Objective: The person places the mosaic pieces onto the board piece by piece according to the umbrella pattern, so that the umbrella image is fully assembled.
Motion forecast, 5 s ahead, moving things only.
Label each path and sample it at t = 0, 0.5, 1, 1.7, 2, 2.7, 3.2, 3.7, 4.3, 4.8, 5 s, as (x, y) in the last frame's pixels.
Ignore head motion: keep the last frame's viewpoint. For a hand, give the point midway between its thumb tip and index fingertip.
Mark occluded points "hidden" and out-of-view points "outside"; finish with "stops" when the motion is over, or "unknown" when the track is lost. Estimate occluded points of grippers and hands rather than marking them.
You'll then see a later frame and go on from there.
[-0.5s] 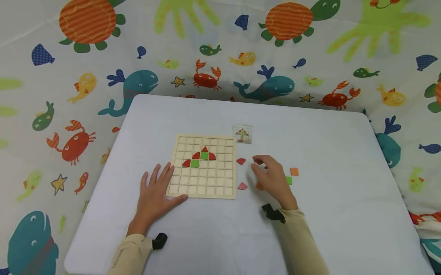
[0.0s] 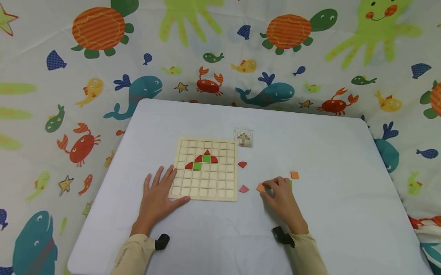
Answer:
orange square tile: (261, 188) (260, 189) (247, 172) (210, 163) (207, 166) stops
right hand: (259, 190) (258, 191) (244, 172) (208, 163) (205, 165) (201, 168) (194, 173) (195, 173) (225, 165) (271, 175) (282, 180)

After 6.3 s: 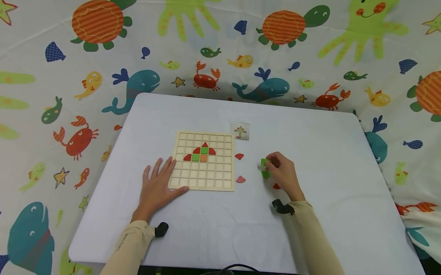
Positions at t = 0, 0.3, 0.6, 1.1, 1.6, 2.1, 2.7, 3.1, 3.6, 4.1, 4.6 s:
green square tile: (264, 163) (240, 158) (226, 157) (213, 158) stops
right hand: (262, 162) (239, 157) (225, 156) (211, 157) (210, 157) (210, 157) (212, 156) (228, 154) (259, 162) (275, 188) (276, 188)

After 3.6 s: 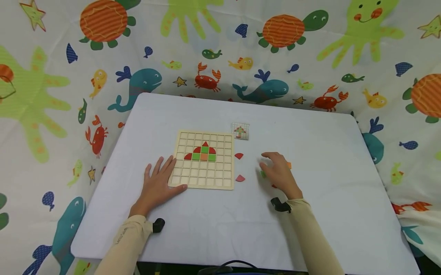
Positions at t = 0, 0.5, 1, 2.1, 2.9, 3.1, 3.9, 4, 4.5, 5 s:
red quarter-circle tile: (274, 186) (274, 186) (278, 183) (245, 158) (221, 158) stops
right hand: (258, 160) (274, 186) (275, 186) (241, 156) (216, 156) (215, 157) (216, 158) (217, 158) (230, 153) (249, 163)

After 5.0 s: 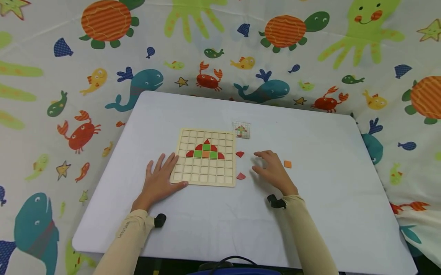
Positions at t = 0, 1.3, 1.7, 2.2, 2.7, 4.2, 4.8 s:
green square tile: hidden (267, 172) (265, 169) (242, 163) (216, 162) (204, 163) (205, 163)
right hand: (250, 162) (265, 172) (264, 168) (240, 162) (212, 162) (203, 161) (223, 153)

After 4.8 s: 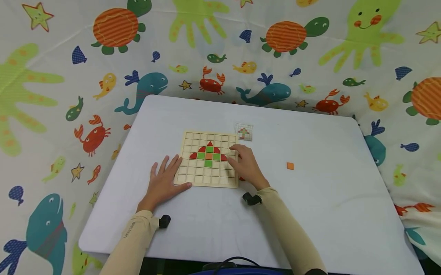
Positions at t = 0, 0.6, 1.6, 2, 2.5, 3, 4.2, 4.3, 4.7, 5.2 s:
orange square tile: (290, 166) hidden (290, 165) (292, 166) (272, 161) (252, 156) (207, 171) stops
right hand: (225, 154) (273, 155) (289, 165) (290, 167) (271, 161) (249, 155) (204, 171) (204, 172) (204, 172) (217, 160)

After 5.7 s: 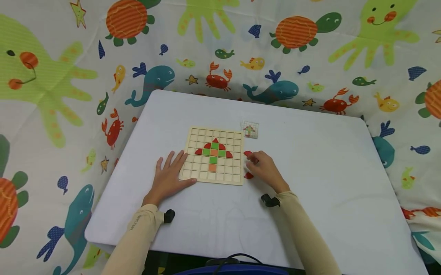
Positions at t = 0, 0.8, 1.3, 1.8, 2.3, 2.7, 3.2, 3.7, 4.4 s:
red quarter-circle tile: (248, 176) (248, 175) (251, 169) (245, 158) (217, 169) (212, 174) stops
right hand: (243, 163) (244, 176) (247, 171) (240, 160) (211, 170) (206, 175) (205, 176) (209, 175) (243, 152)

